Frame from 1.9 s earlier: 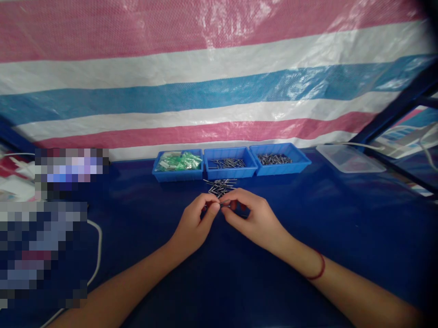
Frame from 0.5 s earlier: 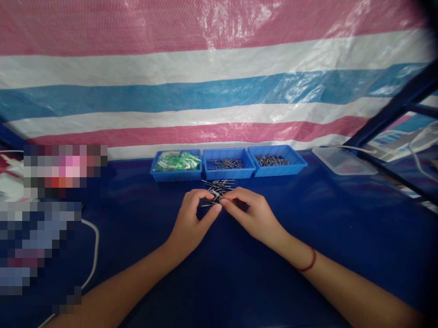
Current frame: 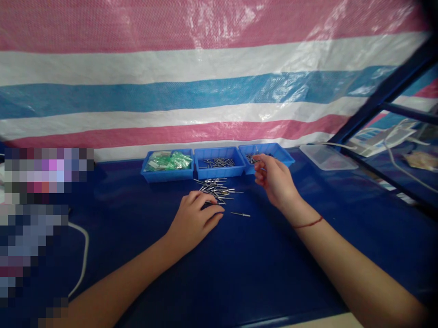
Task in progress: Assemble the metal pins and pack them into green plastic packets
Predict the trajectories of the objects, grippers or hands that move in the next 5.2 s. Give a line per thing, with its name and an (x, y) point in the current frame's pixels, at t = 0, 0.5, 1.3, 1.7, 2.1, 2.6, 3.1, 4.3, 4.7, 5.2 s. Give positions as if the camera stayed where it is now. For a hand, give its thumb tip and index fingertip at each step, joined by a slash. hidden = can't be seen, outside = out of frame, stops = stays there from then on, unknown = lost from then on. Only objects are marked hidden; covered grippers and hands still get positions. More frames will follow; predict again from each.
metal pin: hidden hidden (213, 193) (214, 194) (215, 192) (246, 161) hidden hidden hidden hidden
left hand: (220, 215)/(224, 212) (230, 205)/(229, 208) (210, 198)/(211, 196) (207, 195)/(208, 192) (208, 196)/(210, 194) (213, 202)/(216, 193) (203, 206)/(206, 199) (209, 203)/(208, 204) (209, 200)/(211, 194) (206, 195)/(206, 193)
right hand: (260, 155)/(255, 158) (228, 184)/(228, 191) (214, 203)/(212, 205) (217, 199)/(217, 199) (219, 196)/(222, 195) (255, 158)/(255, 167) (254, 163)/(254, 162) (221, 198)/(216, 200) (215, 204)/(214, 211) (215, 202)/(212, 208)

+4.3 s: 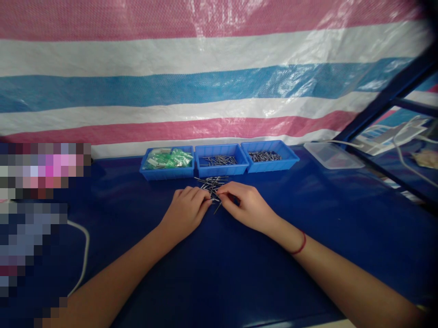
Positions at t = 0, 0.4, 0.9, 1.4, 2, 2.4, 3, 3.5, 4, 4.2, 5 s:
metal pin: (214, 200) (213, 198) (211, 195) (215, 191) (254, 156) hidden hidden hidden hidden hidden hidden
left hand: (210, 202)/(208, 204) (210, 200)/(212, 193) (207, 195)/(207, 193) (209, 197)/(210, 195) (208, 202)/(206, 199) (208, 208)/(206, 206) (207, 199)/(209, 202) (214, 201)/(216, 205) (212, 201)/(211, 201) (209, 200)/(210, 198) (162, 223)/(165, 212)
right hand: (222, 198)/(217, 200) (217, 204)/(215, 211) (216, 201)/(213, 208) (221, 195)/(217, 193) (257, 162)/(253, 161) (250, 168)/(248, 159) (216, 203)/(211, 201) (219, 201)/(215, 201) (223, 200)/(221, 203) (220, 200)/(220, 204) (240, 170)/(235, 179)

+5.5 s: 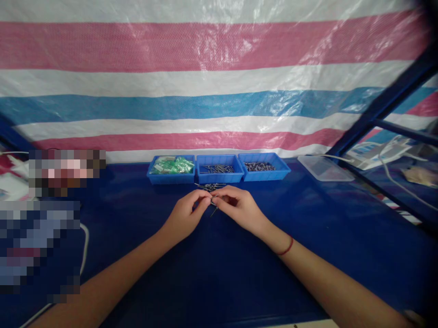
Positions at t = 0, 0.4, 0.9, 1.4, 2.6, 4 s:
metal pin: (211, 199) (213, 196) (209, 199) (218, 179) hidden hidden
left hand: (209, 200)/(213, 201) (211, 202)/(213, 200) (209, 205)/(210, 201) (208, 204)/(205, 189) (207, 204)/(211, 206) (207, 204)/(210, 203)
right hand: (214, 201)/(210, 197) (217, 197)/(213, 197) (217, 200)/(212, 199) (224, 187)/(219, 190) (210, 210)/(208, 215) (217, 201)/(216, 206)

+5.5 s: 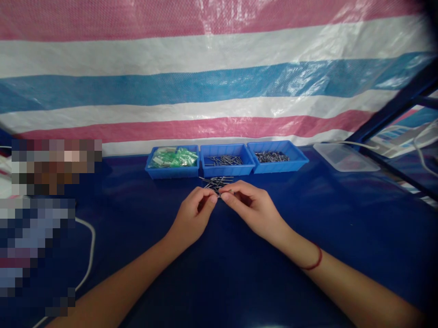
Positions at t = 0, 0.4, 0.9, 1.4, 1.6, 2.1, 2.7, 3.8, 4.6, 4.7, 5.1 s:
metal pin: (218, 195) (219, 195) (216, 197) (263, 149) hidden hidden hidden hidden hidden hidden hidden
metal pin: hidden hidden hidden hidden hidden (207, 197) (218, 198) (217, 193) hidden hidden hidden
left hand: (216, 199)/(217, 203) (215, 198)/(217, 202) (216, 202)/(217, 198) (209, 198)/(212, 190) (209, 203)/(209, 200) (208, 199)/(207, 202) (217, 203)/(216, 204) (216, 203)/(209, 189) (204, 198)/(204, 199) (204, 197)/(205, 198) (215, 198)/(212, 200)
right hand: (223, 198)/(220, 195) (225, 198)/(225, 198) (226, 199)/(223, 199) (263, 159)/(258, 163) (277, 150)/(268, 163) (239, 179)/(240, 195) (222, 200)/(222, 202) (226, 197)/(224, 202) (246, 170)/(242, 176) (241, 176)/(238, 181) (218, 206)/(218, 211)

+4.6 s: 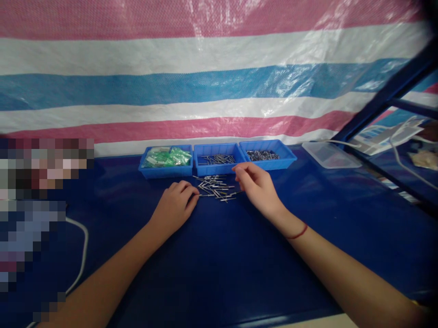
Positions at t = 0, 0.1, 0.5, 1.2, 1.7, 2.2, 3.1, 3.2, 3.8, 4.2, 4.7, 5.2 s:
metal pin: (203, 195) (203, 195) (209, 197) (213, 196) (213, 197) (207, 195) hidden hidden hidden hidden hidden hidden
left hand: (198, 196)/(198, 197) (198, 195)/(199, 196) (208, 196)/(205, 198) (211, 200)/(214, 206) (216, 204)/(218, 204) (209, 200)/(207, 196) (201, 197)/(201, 196) (201, 197)/(201, 197) (207, 200)/(210, 195) (208, 200)/(208, 201) (206, 199)/(207, 198) (204, 198)/(206, 197)
right hand: (238, 169)/(234, 174) (233, 174)/(230, 179) (211, 204)/(211, 209) (216, 196)/(216, 198) (216, 198)/(216, 198) (216, 198)/(212, 200) (226, 181)/(224, 180) (224, 184)/(221, 185) (213, 205)/(209, 207) (211, 204)/(209, 207) (213, 202)/(211, 204) (216, 197)/(216, 196)

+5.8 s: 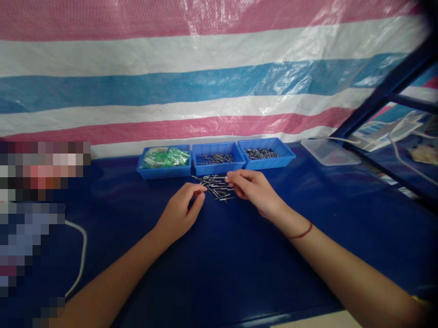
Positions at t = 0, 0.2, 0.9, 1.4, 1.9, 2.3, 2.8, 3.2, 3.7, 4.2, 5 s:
metal pin: (225, 178) (258, 154) hidden hidden hidden hidden hidden hidden hidden hidden hidden
metal pin: hidden hidden hidden (202, 186) (211, 192) (211, 195) (207, 186) hidden hidden hidden hidden
metal pin: hidden hidden hidden hidden (209, 211) (209, 211) (209, 211) (195, 203) (183, 196) (197, 193) (207, 198)
left hand: (203, 197)/(207, 193) (201, 196)/(206, 194) (200, 197)/(203, 194) (197, 190)/(200, 190) (206, 198)/(211, 197) (209, 201)/(211, 199) (205, 197)/(206, 193) (195, 202)/(190, 203) (180, 201)/(184, 192) (195, 195)/(198, 196) (210, 204)/(212, 203)
right hand: (227, 172)/(229, 185) (262, 150)/(258, 157) (247, 164)/(243, 164) (225, 184)/(223, 187) (214, 194)/(213, 195) (216, 199)/(213, 199) (215, 196)/(213, 201) (267, 147)/(258, 157) (239, 165)/(235, 178) (213, 199)/(210, 196) (212, 200)/(208, 198)

